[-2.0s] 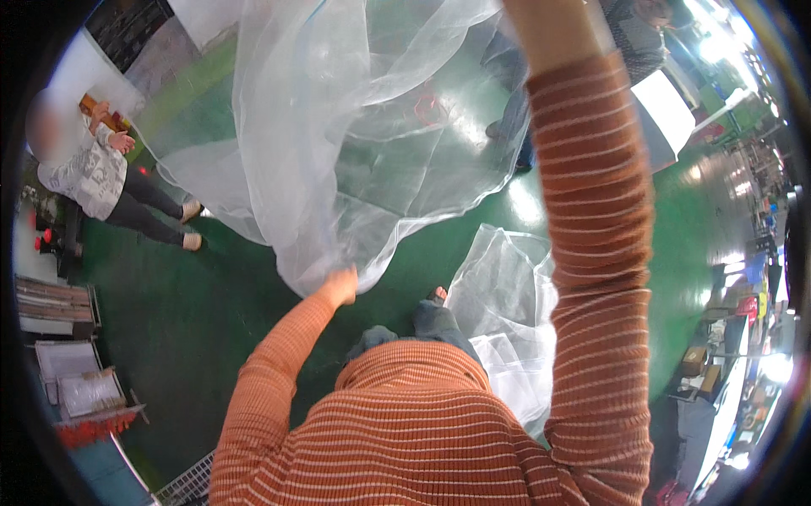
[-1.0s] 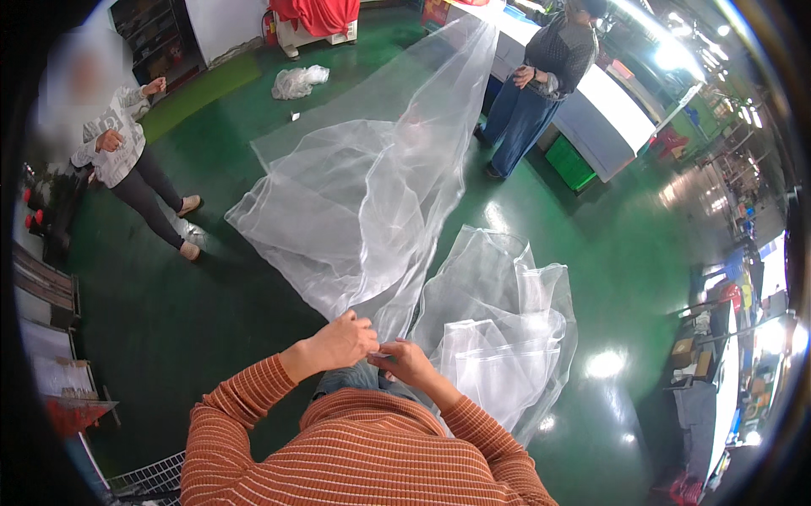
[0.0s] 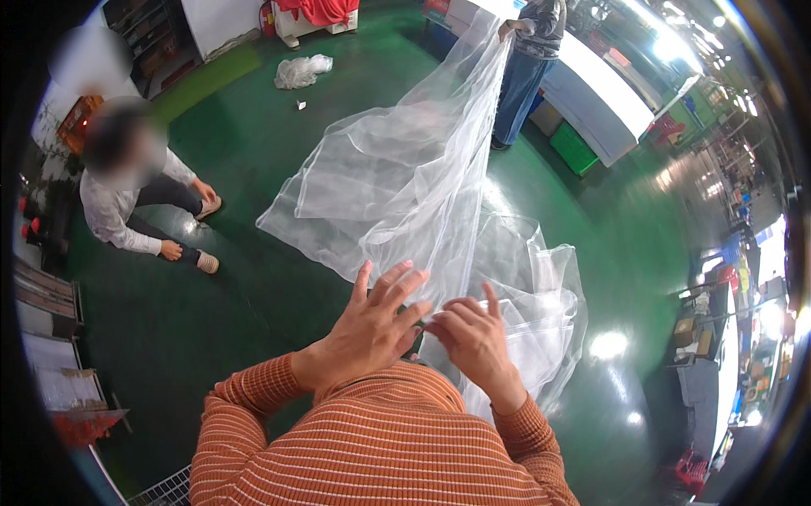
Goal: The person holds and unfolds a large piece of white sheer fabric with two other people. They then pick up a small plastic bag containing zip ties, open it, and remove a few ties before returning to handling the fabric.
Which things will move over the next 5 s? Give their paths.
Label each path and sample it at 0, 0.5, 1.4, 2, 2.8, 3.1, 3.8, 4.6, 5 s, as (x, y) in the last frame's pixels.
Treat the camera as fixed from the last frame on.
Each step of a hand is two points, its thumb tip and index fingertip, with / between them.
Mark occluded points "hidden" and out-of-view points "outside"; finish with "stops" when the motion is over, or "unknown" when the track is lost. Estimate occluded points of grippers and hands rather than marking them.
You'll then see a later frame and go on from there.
large white sheer mesh fabric: (399, 183) (396, 189) (412, 177) (387, 144) (434, 149) (439, 124) (349, 138) stops
left hand: (414, 327)/(416, 313) (415, 280)/(451, 309) (377, 283)/(381, 284) (375, 269)/(359, 245) (347, 215)/(346, 184) (346, 227)/(343, 206) (432, 207)/(424, 195) (330, 188)/(325, 182) (257, 167)/(253, 163)
right hand: (432, 329)/(440, 325) (492, 317)/(502, 322) (687, 314)/(678, 320) (761, 167)/(757, 160) (686, 121)/(683, 126) (633, 112)/(636, 115) (554, 116)/(553, 118) (457, 209)/(456, 213) (354, 159)/(355, 161)

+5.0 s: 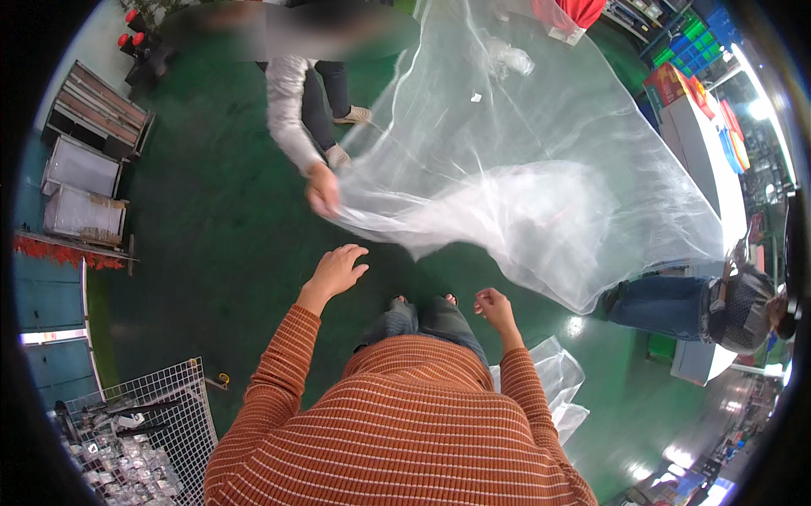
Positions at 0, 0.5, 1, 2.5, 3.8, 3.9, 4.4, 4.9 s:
left hand: (365, 268)/(365, 251) (383, 211)/(388, 205) (441, 297)/(446, 291) (367, 299)/(366, 298) (438, 325)/(435, 323) (437, 324)/(434, 322) (452, 330)/(449, 327) (455, 336)/(453, 334)
right hand: (482, 299)/(481, 298) (517, 343)/(516, 344) (481, 357)/(480, 356) (473, 376)/(472, 375) (517, 389)/(515, 389) (517, 390)/(515, 390) (529, 389)/(527, 388) (533, 389)/(530, 389)

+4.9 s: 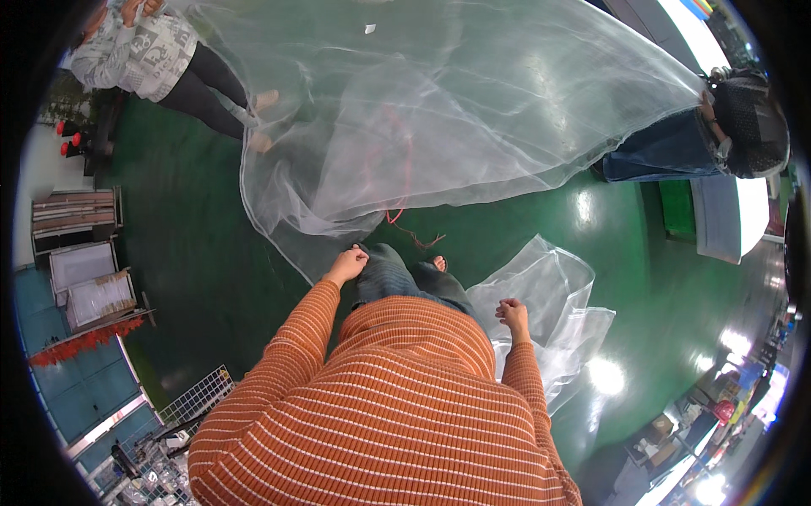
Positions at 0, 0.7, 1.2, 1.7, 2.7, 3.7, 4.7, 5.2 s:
large white sheer mesh fabric: (418, 114) (418, 114) (418, 114) (489, 144) (501, 144) (469, 129) (423, 185) (459, 185)
left hand: (365, 259)/(366, 258) (363, 237)/(363, 237) (491, 195)/(492, 194) (508, 222)/(511, 222) (487, 123)/(490, 114) (412, 216)/(404, 213) (385, 267)/(388, 261) (429, 296)/(437, 289)
right hand: (502, 302)/(500, 302) (523, 276)/(522, 276) (562, 191)/(567, 192) (552, 162)/(551, 160) (614, 190)/(625, 186) (648, 154)/(639, 151) (501, 255)/(487, 260) (516, 293)/(519, 283)

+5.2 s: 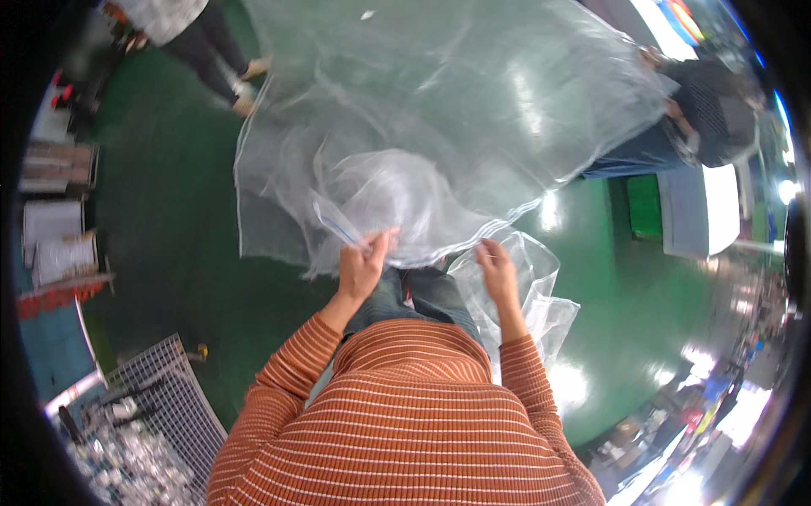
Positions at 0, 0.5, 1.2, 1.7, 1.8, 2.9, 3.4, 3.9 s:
large white sheer mesh fabric: (424, 133) (459, 109) (460, 122) (469, 132) (456, 124) (420, 105) (406, 87) (400, 98)
left hand: (384, 234)/(393, 232) (449, 262)/(444, 257) (403, 279)/(418, 245) (433, 273)/(438, 269) (435, 276)/(442, 271) (419, 277)/(425, 250) (356, 270)/(355, 261) (344, 268)/(347, 260)
right hand: (475, 250)/(479, 244) (459, 246)/(459, 238) (428, 284)/(430, 278) (443, 291)/(448, 290) (448, 293)/(452, 294) (450, 272)/(448, 267) (466, 276)/(466, 266) (471, 273)/(471, 260)

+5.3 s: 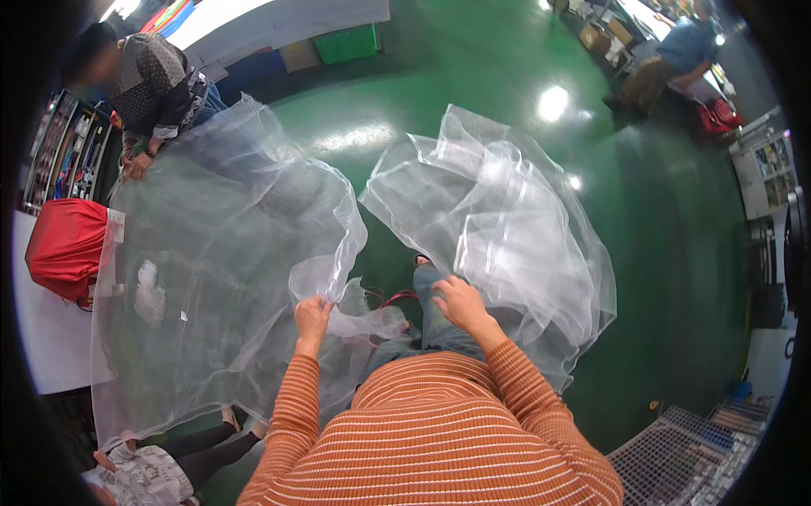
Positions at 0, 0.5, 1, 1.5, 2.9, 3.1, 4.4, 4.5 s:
large white sheer mesh fabric: (228, 272) (227, 289) (229, 285) (233, 270) (311, 264) stops
left hand: (332, 301)/(323, 301) (303, 301)/(300, 301) (295, 309)/(294, 309) (289, 177)/(287, 180) outside/(333, 0) (342, 5)/(340, 8) outside outside
right hand: (434, 302)/(434, 289) (506, 348)/(506, 338) (433, 220)/(432, 215) (384, 89)/(384, 89) outside outside outside outside

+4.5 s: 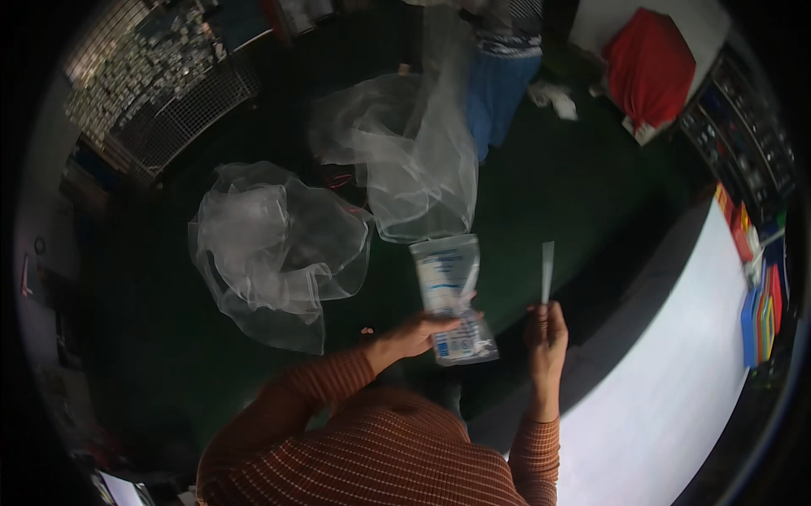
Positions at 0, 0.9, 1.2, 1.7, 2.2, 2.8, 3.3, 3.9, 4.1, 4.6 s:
clear plastic bag of zip ties: (452, 300) (353, 172) (348, 137) (368, 120) (384, 166) (407, 219) (397, 245) (330, 218) (320, 211) (318, 205)
few loose white zip ties: (546, 280) (361, 141) (369, 100) (383, 90) (392, 129) (415, 185) (402, 225) (324, 196) (310, 186) (307, 184)
left hand: (457, 326)/(469, 301) (338, 167)/(347, 158) (341, 126)/(346, 123) (356, 103)/(363, 108) (362, 144)/(375, 145) (378, 207)/(392, 204) (366, 236)/(381, 232) (304, 206)/(317, 204) (296, 201)/(308, 200) (294, 200)/(306, 200)
right hand: (537, 311)/(525, 320) (349, 152)/(359, 164) (355, 115)/(361, 122) (370, 92)/(376, 106) (380, 134)/(380, 147) (399, 189)/(402, 200) (385, 227)/(387, 232) (315, 197)/(320, 206) (303, 189)/(309, 199) (300, 185)/(304, 196)

